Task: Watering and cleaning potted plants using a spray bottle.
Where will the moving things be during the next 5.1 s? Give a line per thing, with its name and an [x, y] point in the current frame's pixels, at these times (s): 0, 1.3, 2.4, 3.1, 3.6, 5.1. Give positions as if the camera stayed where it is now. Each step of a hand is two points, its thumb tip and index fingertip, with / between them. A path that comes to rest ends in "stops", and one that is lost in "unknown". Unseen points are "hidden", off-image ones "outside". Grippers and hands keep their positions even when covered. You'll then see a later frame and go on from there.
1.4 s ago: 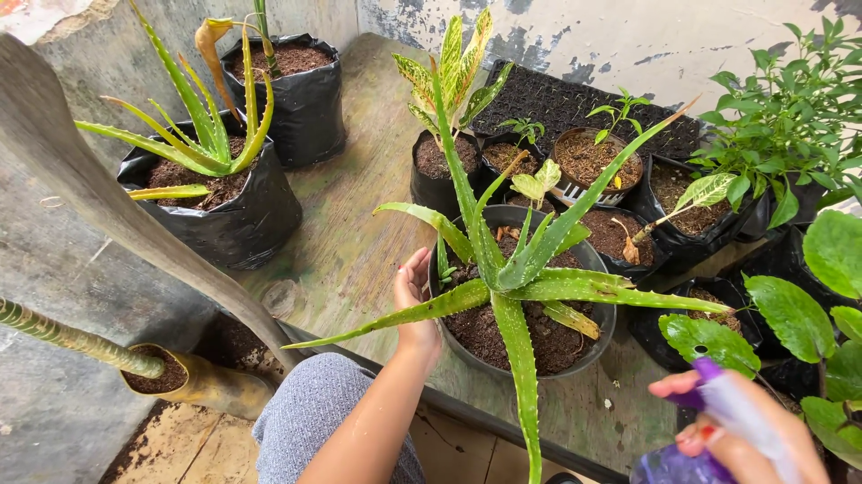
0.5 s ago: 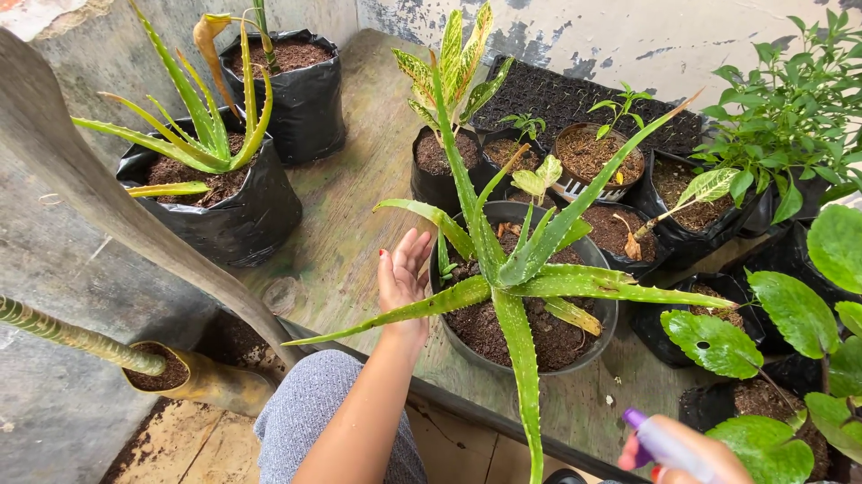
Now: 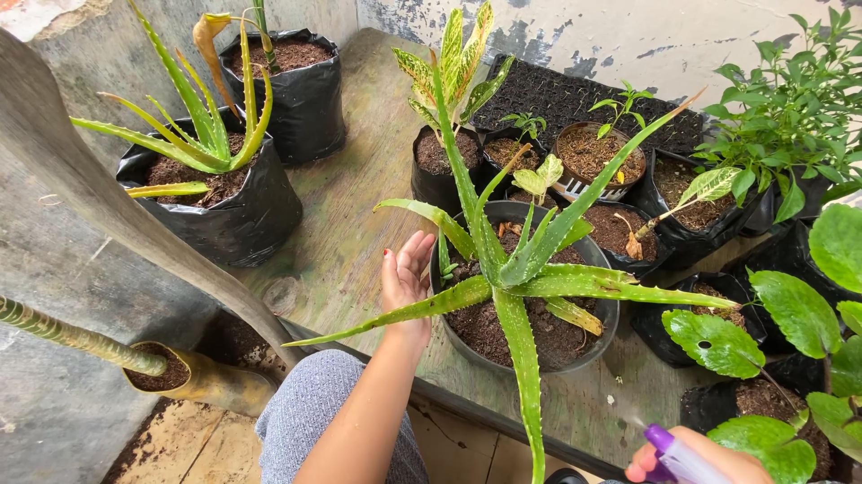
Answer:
purple spray bottle: [684, 461] [778, 451] [645, 453] [619, 440] [623, 424] [611, 432]
left hand: [386, 251]/[423, 232] [396, 254]/[432, 239] [402, 251]/[438, 239] [446, 262]/[453, 228] [438, 274]/[448, 235] [403, 276]/[418, 257]
right hand: [667, 443]/[653, 453] [776, 441]/[759, 400] [627, 415]/[612, 436] [604, 451]/[603, 375] [606, 439]/[599, 376] [593, 396]/[573, 416]

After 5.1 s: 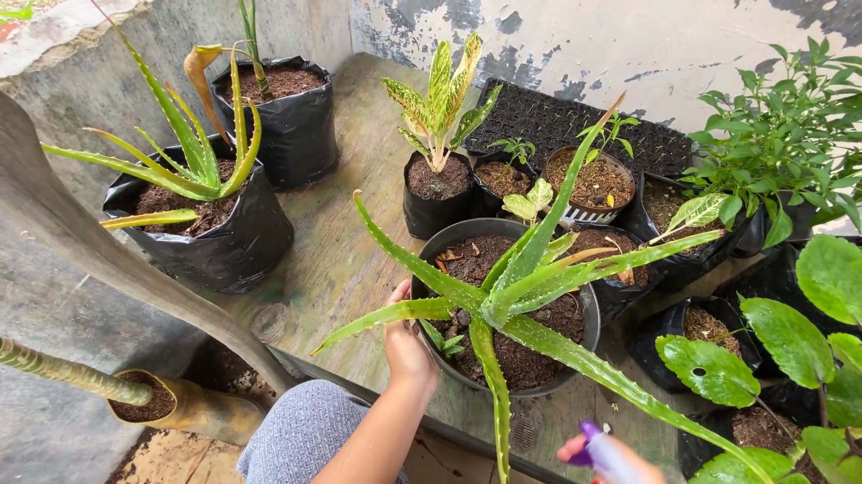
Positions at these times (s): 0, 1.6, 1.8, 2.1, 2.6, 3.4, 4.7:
purple spray bottle: [606, 458] hidden [606, 464] [641, 460] [629, 465] [611, 408] [625, 385]

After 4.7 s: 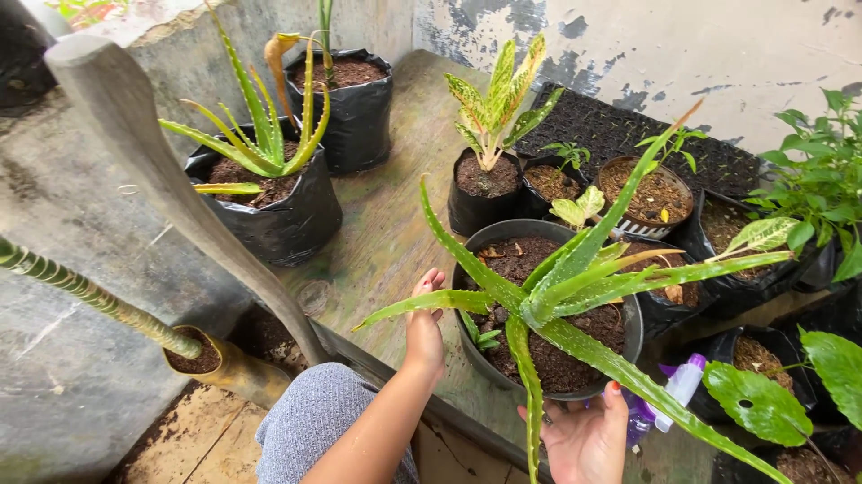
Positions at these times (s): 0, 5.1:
aloe plant in grey pot: [545, 313] [526, 311]
broad-leaved plant in black polybag: [341, 109] [372, 267]
left hand: [424, 286]/[434, 270] [343, 323]/[356, 313]

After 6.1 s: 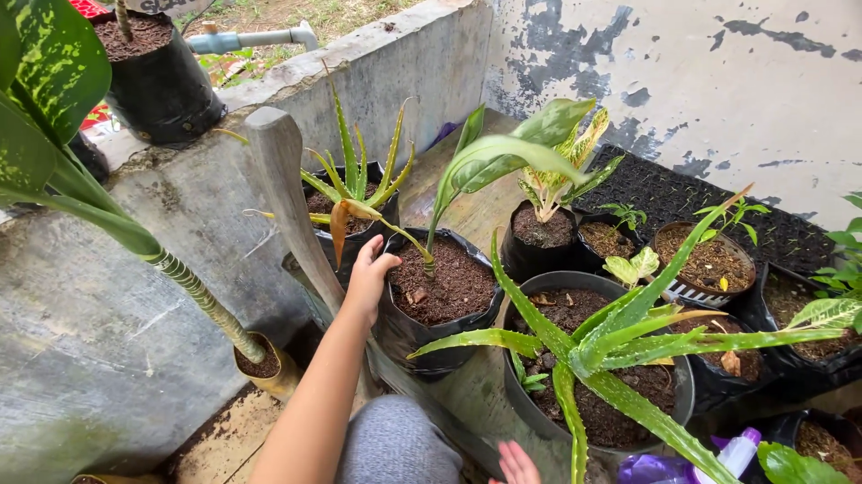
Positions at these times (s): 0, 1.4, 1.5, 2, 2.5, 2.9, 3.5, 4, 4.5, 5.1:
broad-leaved plant in black polybag: [442, 296] [437, 317] [438, 322] [437, 335] [432, 342] [434, 357] [439, 353] [437, 353] [440, 419] outside
left hand: [395, 256]/[384, 234] [398, 286]/[393, 278] [391, 292]/[392, 293] [386, 306]/[380, 315] [378, 367]/[373, 330] [348, 353]/[371, 330] [393, 274]/[409, 273] [407, 284]/[416, 287] [382, 355]/[383, 345] [469, 445]/[482, 447]
right hand: [504, 463]/[507, 433] [639, 447]/[637, 436] [634, 454]/[631, 441] [661, 463]/[650, 450] [628, 439]/[598, 400] [619, 437]/[600, 402] [486, 391]/[478, 408] [489, 392]/[482, 405] [523, 452]/[512, 446] outside

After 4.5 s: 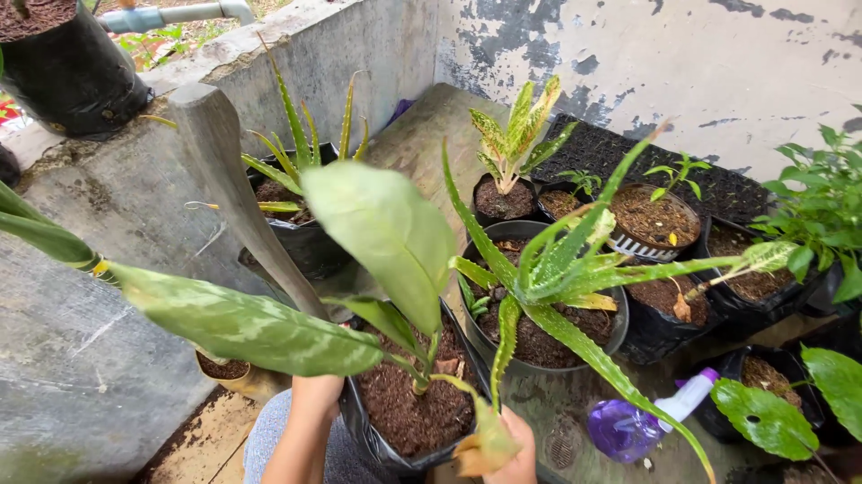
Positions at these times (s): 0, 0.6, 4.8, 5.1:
broad-leaved plant in black polybag: [411, 397] [527, 445] [536, 380] [518, 328]
left hand: [345, 342]/[346, 333] [439, 414]/[451, 415] [439, 285]/[455, 306] [446, 286]/[461, 288]
right hand: [493, 415]/[482, 412] [631, 458]/[613, 448] [624, 442]/[630, 437] [606, 353]/[598, 347]

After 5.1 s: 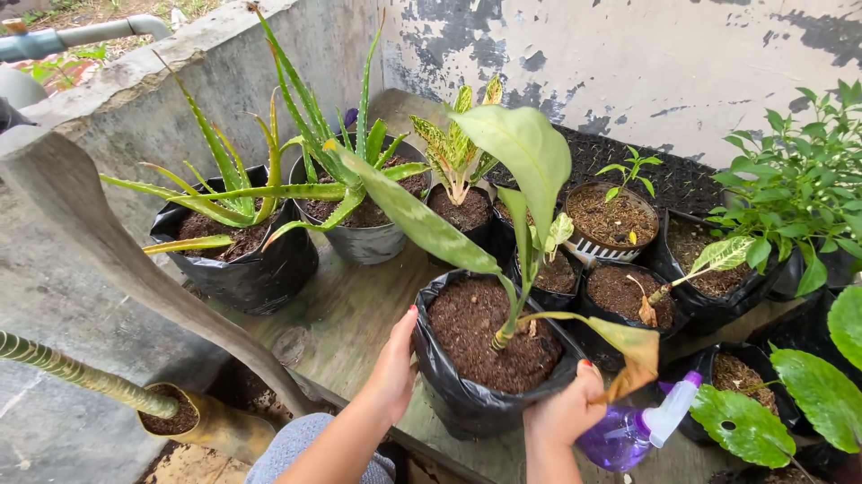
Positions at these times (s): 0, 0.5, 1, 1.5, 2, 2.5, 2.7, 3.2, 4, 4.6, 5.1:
withered yellow-brown leaf: [630, 355] [630, 355] [590, 291] [630, 342] [557, 364] [513, 365] [567, 364] [570, 347] [496, 295] [475, 299] [572, 335]
left hand: [411, 312]/[429, 310] [459, 314]/[426, 282] [510, 316]/[507, 302] [505, 314]/[501, 302] [508, 316]/[505, 305] [503, 314]/[507, 302] [506, 314]/[503, 308] [517, 330]/[513, 319] [490, 308]/[465, 291] [480, 312]/[480, 302] [556, 350]/[556, 330]
right hand: [585, 366]/[577, 361] [575, 345]/[568, 346] [513, 316]/[529, 281] [514, 312]/[514, 303] [521, 316]/[525, 311] [522, 323]/[532, 324] [527, 312]/[535, 310] [521, 312]/[533, 311] [546, 311]/[552, 307] [505, 338]/[509, 326] [613, 320]/[638, 303]

